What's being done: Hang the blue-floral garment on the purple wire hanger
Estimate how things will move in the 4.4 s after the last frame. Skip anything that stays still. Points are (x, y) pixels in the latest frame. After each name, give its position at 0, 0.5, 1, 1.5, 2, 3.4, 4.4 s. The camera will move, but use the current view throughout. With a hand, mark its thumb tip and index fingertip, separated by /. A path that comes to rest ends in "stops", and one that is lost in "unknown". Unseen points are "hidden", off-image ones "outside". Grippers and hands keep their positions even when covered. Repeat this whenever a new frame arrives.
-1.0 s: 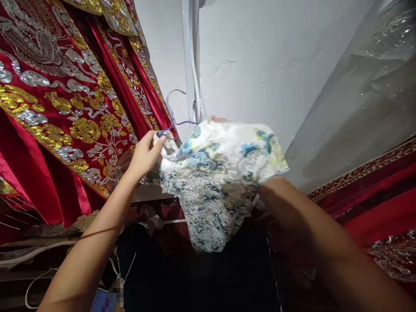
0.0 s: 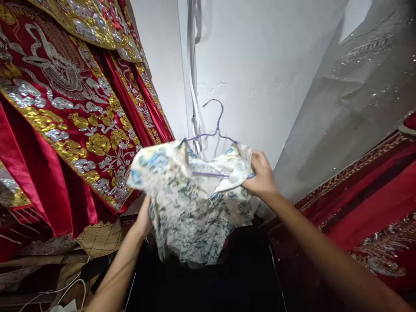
blue-floral garment: (192, 199) (190, 210) (192, 205) (197, 201) (210, 191) (198, 191) (210, 225)
purple wire hanger: (214, 143) (197, 153) (202, 153) stops
left hand: (155, 195)/(172, 196) (167, 232)/(175, 223) (201, 243)/(196, 228) (187, 238)/(170, 226) (216, 227)/(218, 229) (144, 185)/(151, 188) (202, 200)/(209, 197)
right hand: (235, 173)/(237, 152) (229, 197)/(226, 176) (210, 213)/(214, 228) (218, 225)/(219, 238) (223, 203)/(223, 212) (212, 210)/(210, 220) (201, 203)/(200, 209)

